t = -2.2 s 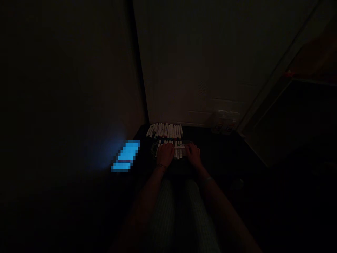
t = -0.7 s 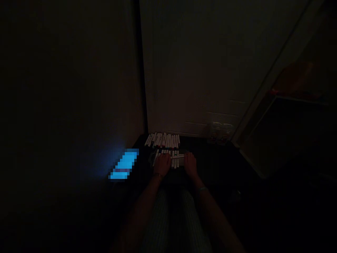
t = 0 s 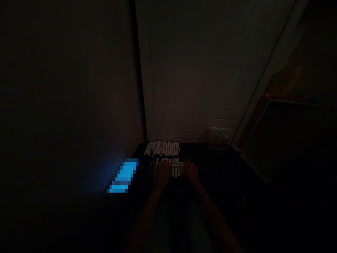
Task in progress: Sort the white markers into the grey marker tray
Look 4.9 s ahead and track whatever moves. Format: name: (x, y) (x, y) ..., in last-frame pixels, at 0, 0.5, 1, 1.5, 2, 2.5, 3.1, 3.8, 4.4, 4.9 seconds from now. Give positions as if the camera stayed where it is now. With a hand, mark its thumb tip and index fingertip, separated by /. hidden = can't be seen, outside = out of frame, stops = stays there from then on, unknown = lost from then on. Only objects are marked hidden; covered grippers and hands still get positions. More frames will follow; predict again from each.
right hand: (186, 164)/(184, 164) (185, 164)/(183, 165) (185, 164)/(184, 164) (185, 164)/(184, 164) (185, 164)/(184, 165) (188, 163)/(184, 164) (186, 165)/(182, 165) (185, 164)/(182, 164) (185, 163)/(182, 165) (179, 167)/(178, 167)

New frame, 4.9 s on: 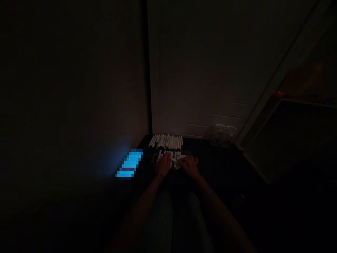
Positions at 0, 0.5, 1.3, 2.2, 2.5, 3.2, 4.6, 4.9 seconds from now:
white marker: (175, 161) (177, 155) (185, 154) (184, 157) (186, 157) (183, 156) stops
left hand: (170, 157)/(171, 156) (177, 156)/(175, 147) (185, 171)/(182, 156) (185, 168)/(182, 170) (185, 168)/(182, 170) (183, 166)/(181, 169) (182, 166)/(180, 170) (183, 168)/(179, 172)
right hand: (181, 161)/(180, 161) (180, 159)/(180, 159) (186, 158)/(184, 159) (186, 158)/(183, 158) (195, 153)/(189, 149) (185, 145)/(182, 146) (185, 145)/(182, 149) (185, 146)/(181, 149)

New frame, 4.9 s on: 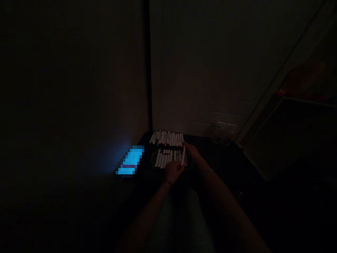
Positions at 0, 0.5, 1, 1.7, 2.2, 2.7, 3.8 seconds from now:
left hand: (184, 165)/(180, 169) (183, 164)/(180, 169) (183, 164)/(182, 167) (179, 161)/(180, 165) (175, 161)/(176, 155) (176, 164)/(180, 158) (182, 173)/(183, 164)
right hand: (186, 144)/(182, 146) (185, 143)/(182, 146) (189, 142)/(184, 146) (191, 142)/(185, 144) (192, 144)/(189, 148) unknown

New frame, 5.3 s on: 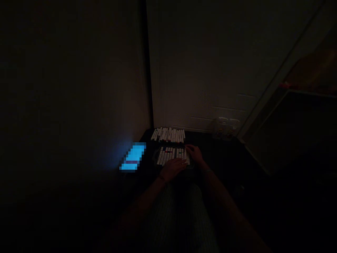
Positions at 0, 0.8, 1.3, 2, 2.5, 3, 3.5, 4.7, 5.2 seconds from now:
right hand: (187, 148)/(186, 146) (186, 150)/(189, 146) (186, 150)/(188, 146) (185, 150)/(189, 146) (185, 150)/(189, 145) (186, 149)/(189, 144) (202, 143)/(195, 144) stops

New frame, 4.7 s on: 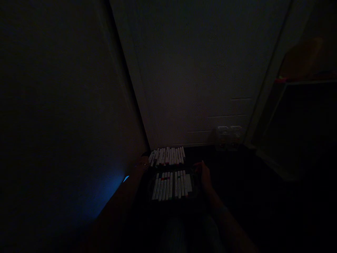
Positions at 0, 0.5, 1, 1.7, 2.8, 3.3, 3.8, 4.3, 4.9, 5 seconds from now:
white marker: (150, 157) (148, 154) (146, 150) (186, 174) (184, 175) (189, 174) (183, 171) (182, 177) (184, 174) (184, 174)
right hand: (204, 162)/(196, 166) (205, 162)/(196, 166) (206, 162)/(197, 165) (197, 168)/(192, 169) (196, 172)/(194, 170) (189, 176)/(188, 173) (191, 176)/(188, 174) (194, 174)/(190, 172) (196, 172)/(192, 169) (195, 172)/(192, 170)

